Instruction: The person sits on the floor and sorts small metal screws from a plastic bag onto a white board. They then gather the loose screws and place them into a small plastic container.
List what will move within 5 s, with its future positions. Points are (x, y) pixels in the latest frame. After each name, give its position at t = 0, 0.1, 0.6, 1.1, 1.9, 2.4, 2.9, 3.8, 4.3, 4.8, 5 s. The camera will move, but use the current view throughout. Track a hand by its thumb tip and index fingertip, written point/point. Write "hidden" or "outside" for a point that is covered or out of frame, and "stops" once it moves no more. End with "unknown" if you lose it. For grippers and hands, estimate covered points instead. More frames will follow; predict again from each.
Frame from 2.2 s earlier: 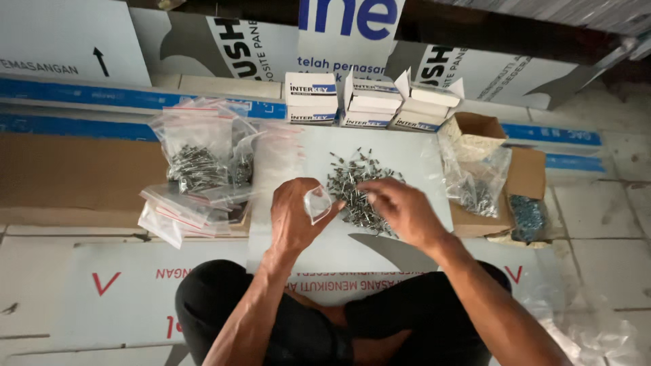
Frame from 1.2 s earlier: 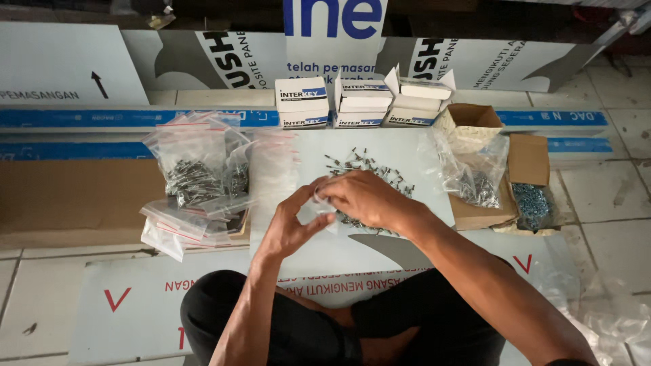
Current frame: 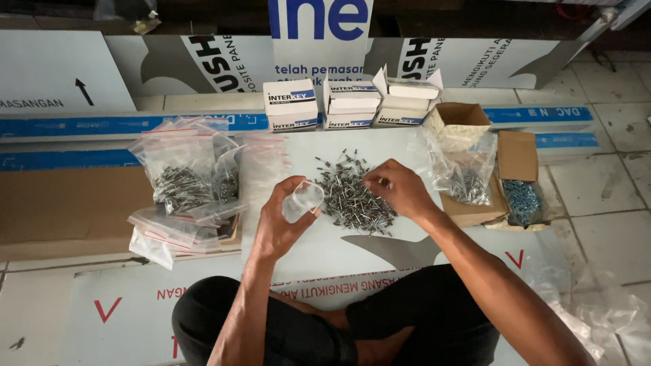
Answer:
right hand: (368, 185)/(366, 180) (368, 184)/(367, 177) (366, 179)/(368, 177) (362, 183)/(363, 177) (315, 195)/(308, 188) (376, 204)/(365, 187) (368, 187)/(366, 183) (329, 191)/(323, 176) (379, 199)/(378, 193) (377, 187)/(379, 188) (371, 182)/(371, 183)

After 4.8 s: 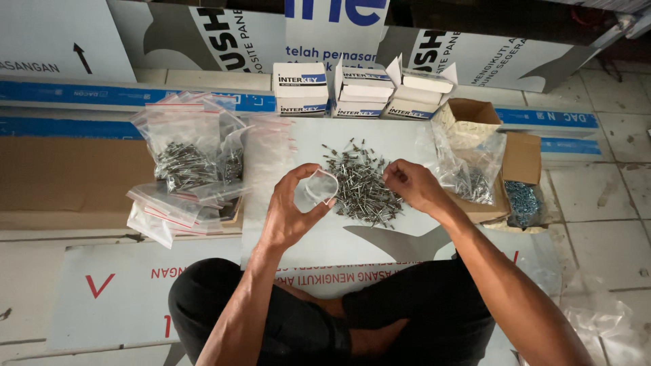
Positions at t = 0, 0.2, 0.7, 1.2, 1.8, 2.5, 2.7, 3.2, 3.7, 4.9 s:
right hand: (385, 180)/(387, 181) (381, 174)/(380, 175) (332, 189)/(331, 179) (380, 204)/(377, 187) (386, 190)/(386, 183) (380, 196)/(381, 191) (382, 180)/(383, 178) (337, 186)/(331, 163) (400, 163)/(397, 155) (325, 181)/(321, 171)

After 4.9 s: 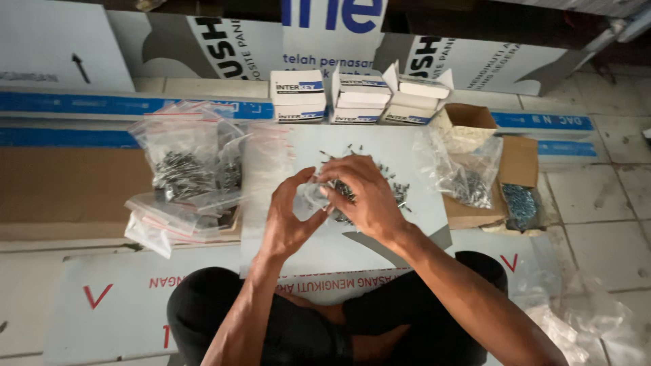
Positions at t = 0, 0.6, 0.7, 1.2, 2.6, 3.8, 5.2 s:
left hand: (331, 209)/(311, 171) (332, 211)/(313, 170) (331, 210)/(313, 170) (334, 212)/(314, 170) (327, 206)/(305, 165) (328, 205)/(305, 163) (327, 210)/(299, 161)
right hand: (323, 188)/(319, 178) (395, 181)/(389, 175) (397, 181)/(395, 177) (385, 176)/(386, 173) (373, 158)/(373, 152) (384, 163)/(375, 155) (318, 188)/(313, 180)

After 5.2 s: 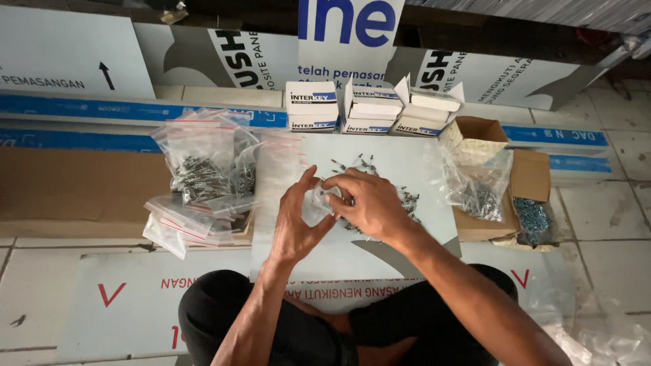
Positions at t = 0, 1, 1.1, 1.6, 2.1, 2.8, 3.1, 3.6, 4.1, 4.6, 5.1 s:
small metal rivet: hidden hidden hidden hidden hidden (382, 187) (376, 182) (322, 194) hidden hidden hidden
right hand: (330, 194)/(326, 187) (383, 186)/(383, 181) (383, 179)/(383, 174) (327, 191)/(328, 183) (389, 205)/(379, 187) (384, 192)/(382, 187) (379, 178)/(374, 173) (326, 196)/(325, 190) (386, 203)/(374, 188) (386, 195)/(385, 189) (366, 188)/(359, 180)

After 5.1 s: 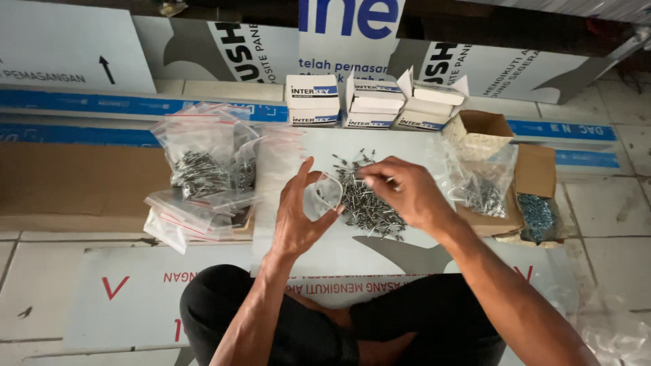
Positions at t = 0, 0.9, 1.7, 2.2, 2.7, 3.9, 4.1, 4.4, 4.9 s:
small metal rivet: hidden hidden hidden hidden hidden (391, 180) (363, 171) hidden hidden
left hand: (343, 211)/(309, 159) (337, 201)/(300, 151) (354, 201)/(320, 146) (350, 198)/(313, 140) (338, 193)/(307, 141) (345, 213)/(328, 167) stops
right hand: (368, 184)/(361, 175) (395, 200)/(394, 192) (397, 167)/(394, 162) (370, 167)/(364, 159) (393, 197)/(387, 183) (392, 175)/(391, 171) (368, 172)/(365, 162) (342, 184)/(337, 174) (390, 198)/(384, 188)

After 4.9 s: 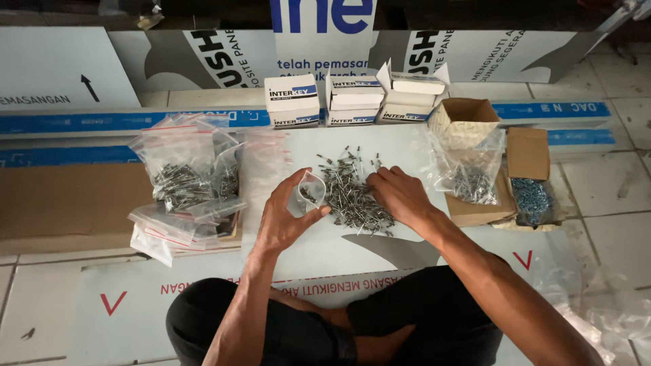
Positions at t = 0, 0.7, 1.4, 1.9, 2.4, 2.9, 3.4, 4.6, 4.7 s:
right hand: (377, 193)/(370, 184) (373, 176)/(371, 168) (356, 155)/(353, 150) (377, 171)/(379, 161) (385, 176)/(385, 169) (379, 163)/(375, 157) (315, 188)/(307, 179) (390, 181)/(393, 174) (389, 183)/(392, 175)

